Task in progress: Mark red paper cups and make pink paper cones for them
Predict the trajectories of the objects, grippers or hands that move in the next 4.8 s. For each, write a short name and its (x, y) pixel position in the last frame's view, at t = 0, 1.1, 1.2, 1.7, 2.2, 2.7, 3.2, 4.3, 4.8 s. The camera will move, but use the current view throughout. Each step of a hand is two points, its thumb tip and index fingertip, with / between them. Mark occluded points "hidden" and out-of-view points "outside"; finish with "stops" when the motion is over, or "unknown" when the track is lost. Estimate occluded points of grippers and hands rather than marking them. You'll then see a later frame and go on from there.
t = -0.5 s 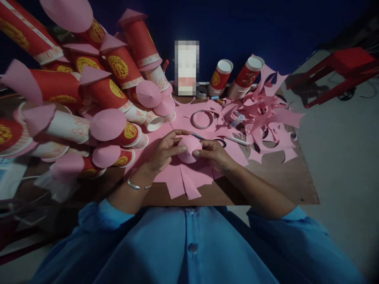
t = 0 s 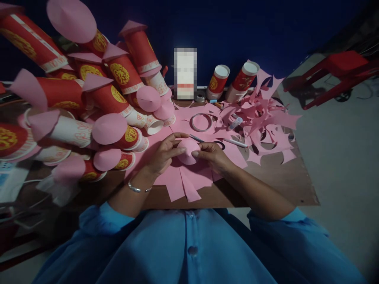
right hand: (192, 154)/(194, 155) (196, 143)/(199, 149) (196, 144)/(199, 150) (201, 137)/(197, 147) (193, 149)/(194, 152) (190, 156)/(190, 152) (190, 157)/(191, 154) (198, 141)/(199, 150) (198, 142)/(199, 150)

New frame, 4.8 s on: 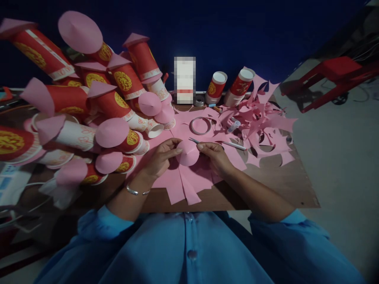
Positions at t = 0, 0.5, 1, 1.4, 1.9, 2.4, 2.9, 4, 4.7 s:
pink paper cone: (188, 153) (187, 152) (187, 153) (188, 153) (188, 153) (187, 152) (187, 151) (180, 137) (183, 137)
left hand: (183, 150)/(182, 143) (184, 149)/(182, 143) (184, 150)/(182, 143) (185, 150)/(182, 143) (185, 151)/(183, 144) (184, 149)/(182, 143) (183, 149)/(181, 143) (173, 141)/(170, 135) (178, 143)/(173, 136)
right hand: (197, 144)/(199, 153) (193, 153)/(194, 153) (194, 148)/(201, 157) (191, 157)/(191, 154) (190, 157)/(192, 156) (193, 150)/(197, 156) (198, 143)/(200, 152) (187, 153)/(186, 153) (207, 137)/(204, 136)

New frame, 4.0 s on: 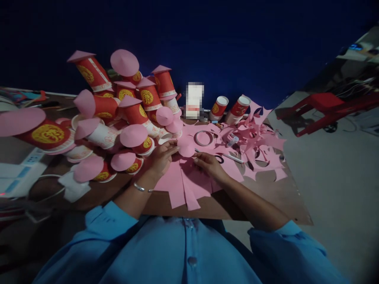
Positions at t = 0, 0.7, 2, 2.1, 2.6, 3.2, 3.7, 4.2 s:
pink paper cone: (186, 146) (189, 147) (199, 137) stops
left hand: (182, 147)/(178, 143) (185, 150)/(180, 144) (193, 145)/(196, 133) (191, 150)/(197, 139) (180, 159)/(185, 154) (178, 160)/(183, 152) (181, 161)/(184, 152) (176, 157)/(181, 149)
right hand: (192, 160)/(191, 160) (209, 148)/(207, 147) (213, 150)/(210, 151) (209, 151)/(208, 152) (201, 163)/(201, 163) (198, 168)/(196, 167) (201, 160)/(199, 158) (208, 155)/(208, 156)

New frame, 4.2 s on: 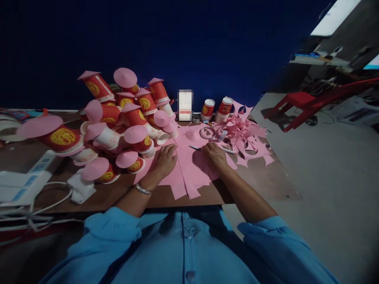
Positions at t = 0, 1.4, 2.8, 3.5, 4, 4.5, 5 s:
left hand: (174, 155)/(178, 147) (175, 156)/(179, 151) stops
right hand: (203, 150)/(203, 152) (207, 151)/(207, 151) (207, 150)/(206, 151) (200, 152)/(197, 150) (225, 128)/(224, 126) (205, 136)/(202, 133) (203, 136)/(201, 134)

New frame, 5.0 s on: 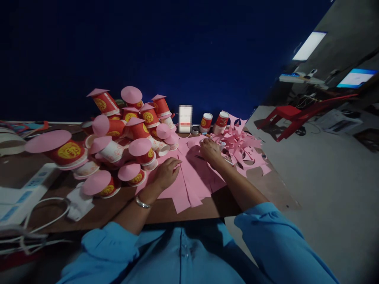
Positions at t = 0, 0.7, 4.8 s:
red paper cup with gold emblem: (206, 121) (206, 121) (206, 106)
left hand: (177, 166)/(182, 163) (177, 166)/(182, 164) (207, 139)/(208, 134)
right hand: (203, 147)/(201, 146) (196, 146)/(196, 144) (211, 104)/(210, 93)

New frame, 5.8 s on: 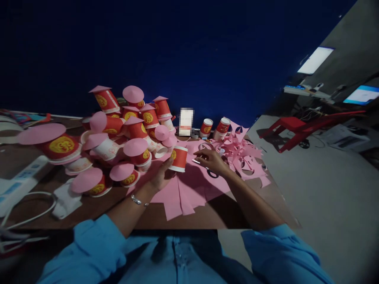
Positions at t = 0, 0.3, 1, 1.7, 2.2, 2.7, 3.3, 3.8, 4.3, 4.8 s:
red paper cup with gold emblem: (179, 159) (179, 159) (179, 159) (180, 162) (181, 163) (183, 164) (183, 166) stops
white marker with orange cap: (226, 169) (226, 169) (226, 169) (226, 169) (226, 169) (226, 169) (226, 169) (221, 166) (215, 164) (209, 160)
right hand: (195, 158)/(193, 155) (202, 160)/(200, 159) (205, 166)/(203, 167) (204, 163)/(205, 163) (210, 159)/(211, 161) (219, 151)/(221, 150) (222, 149)/(224, 148) (227, 162)/(225, 161) (225, 166)/(225, 163) (208, 163)/(209, 165)

